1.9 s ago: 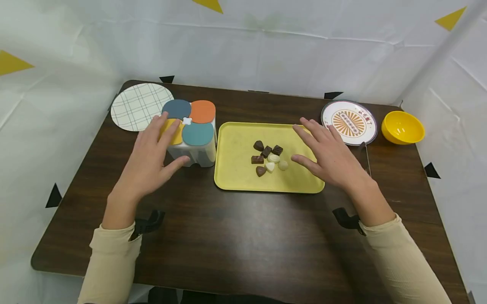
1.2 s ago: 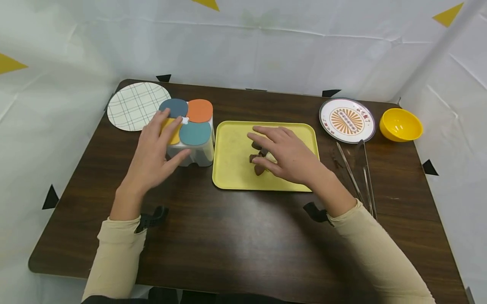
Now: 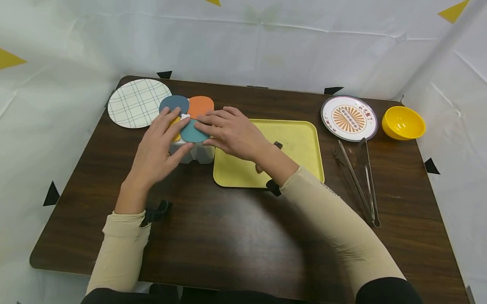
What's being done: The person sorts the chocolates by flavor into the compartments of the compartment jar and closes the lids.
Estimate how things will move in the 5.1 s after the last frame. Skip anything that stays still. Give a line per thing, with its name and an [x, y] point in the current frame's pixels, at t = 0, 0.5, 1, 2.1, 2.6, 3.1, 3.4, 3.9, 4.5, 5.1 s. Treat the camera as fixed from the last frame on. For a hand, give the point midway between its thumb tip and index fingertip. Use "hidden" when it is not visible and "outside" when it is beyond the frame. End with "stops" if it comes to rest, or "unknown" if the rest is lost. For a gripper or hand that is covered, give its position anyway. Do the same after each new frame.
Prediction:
metal tongs: [363, 179] [363, 179] [363, 179] [363, 179] [363, 179] [363, 179] [361, 174] [362, 172] [325, 163] [316, 167]
left hand: [195, 133] [195, 133] [194, 132] [188, 123] stops
right hand: [203, 135] [204, 133] [202, 129] [231, 114] [343, 139] [356, 170] [357, 171] [358, 170] [323, 167] [309, 169]

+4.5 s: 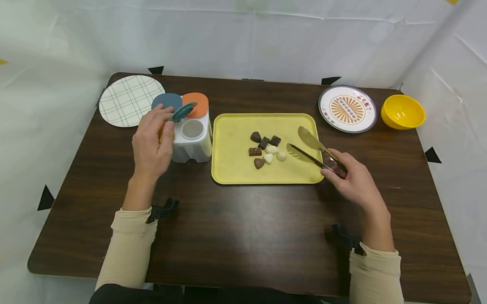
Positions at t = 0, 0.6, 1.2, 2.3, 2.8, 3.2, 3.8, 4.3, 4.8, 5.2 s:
metal tongs: [323, 161] [313, 165] [314, 164] [261, 139] [233, 133] [231, 132] [231, 131] [239, 132] [281, 143] [301, 154]
round white chocolate: [282, 156] [282, 156] [281, 156] [223, 132] [194, 127] [192, 127] [199, 142] [205, 153] stops
right hand: [322, 161] [308, 163] [308, 161] [263, 141] [234, 134] [231, 133] [231, 133] [240, 134] [280, 143] [297, 155]

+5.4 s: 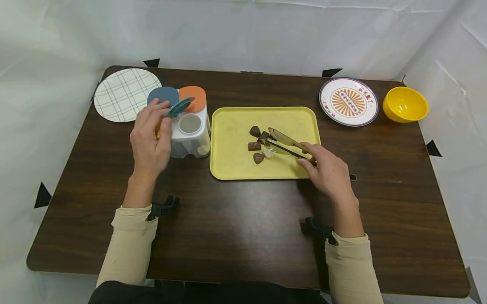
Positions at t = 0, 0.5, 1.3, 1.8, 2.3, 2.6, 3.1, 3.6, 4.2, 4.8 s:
metal tongs: [301, 152] [300, 151] [302, 150] [307, 142] [285, 134] [255, 130] [232, 126] [227, 125] [228, 125] [269, 121]
ridged white chocolate: [270, 145] [270, 145] [271, 144] [275, 133] [242, 123] [213, 124] [191, 121] [187, 121] hidden hidden
right hand: [299, 152] [297, 150] [298, 149] [302, 141] [282, 133] [254, 131] [232, 127] [228, 126] [229, 127] [268, 126]

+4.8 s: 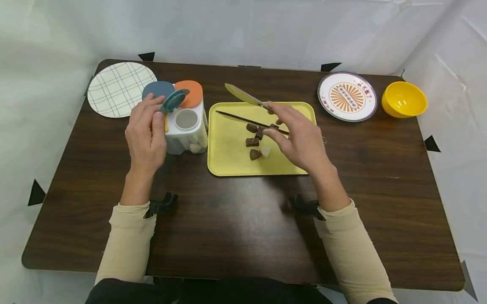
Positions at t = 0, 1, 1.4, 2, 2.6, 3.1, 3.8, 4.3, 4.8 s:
metal tongs: [266, 117] [300, 154] [300, 153] [302, 148] [294, 136] [261, 125] [225, 124] stops
heart-shaped white chocolate: [266, 151] [266, 151] [265, 149] [265, 142] [252, 128] [217, 116] [182, 114] [182, 114] hidden
right hand: [265, 122] [294, 155] [294, 154] [298, 149] [291, 138] [261, 127] [226, 126] [226, 125] [228, 129]

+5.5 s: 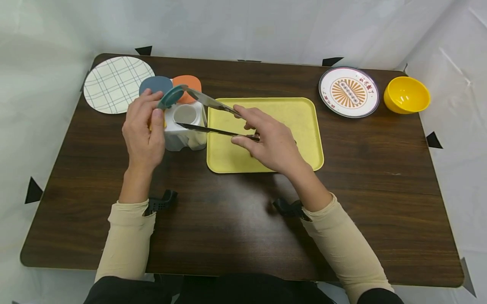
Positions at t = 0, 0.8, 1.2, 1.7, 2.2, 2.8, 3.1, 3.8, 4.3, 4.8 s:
metal tongs: [237, 123] [289, 113] [351, 134] [362, 157] stops
left hand: [167, 109] [168, 109] [169, 110] [176, 113] stops
right hand: [235, 126] [290, 119] [346, 133] [358, 150] [359, 153] [298, 118] [209, 133] [196, 124] stops

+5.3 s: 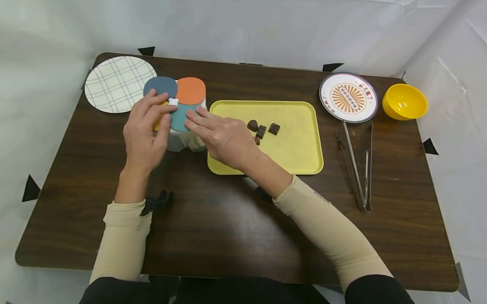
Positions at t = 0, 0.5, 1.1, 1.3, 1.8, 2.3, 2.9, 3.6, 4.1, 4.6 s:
compartment jar with colored hinged lids: [179, 115] [173, 115] [169, 117] [171, 116] [175, 118] stops
left hand: [177, 113] [165, 112] [186, 125] [178, 127] [172, 123] [179, 123] [183, 126] [176, 116] stops
right hand: [196, 128] [194, 117] [197, 117] [195, 123] [188, 134] [185, 131] [183, 130] [182, 119] [251, 114] [360, 151]

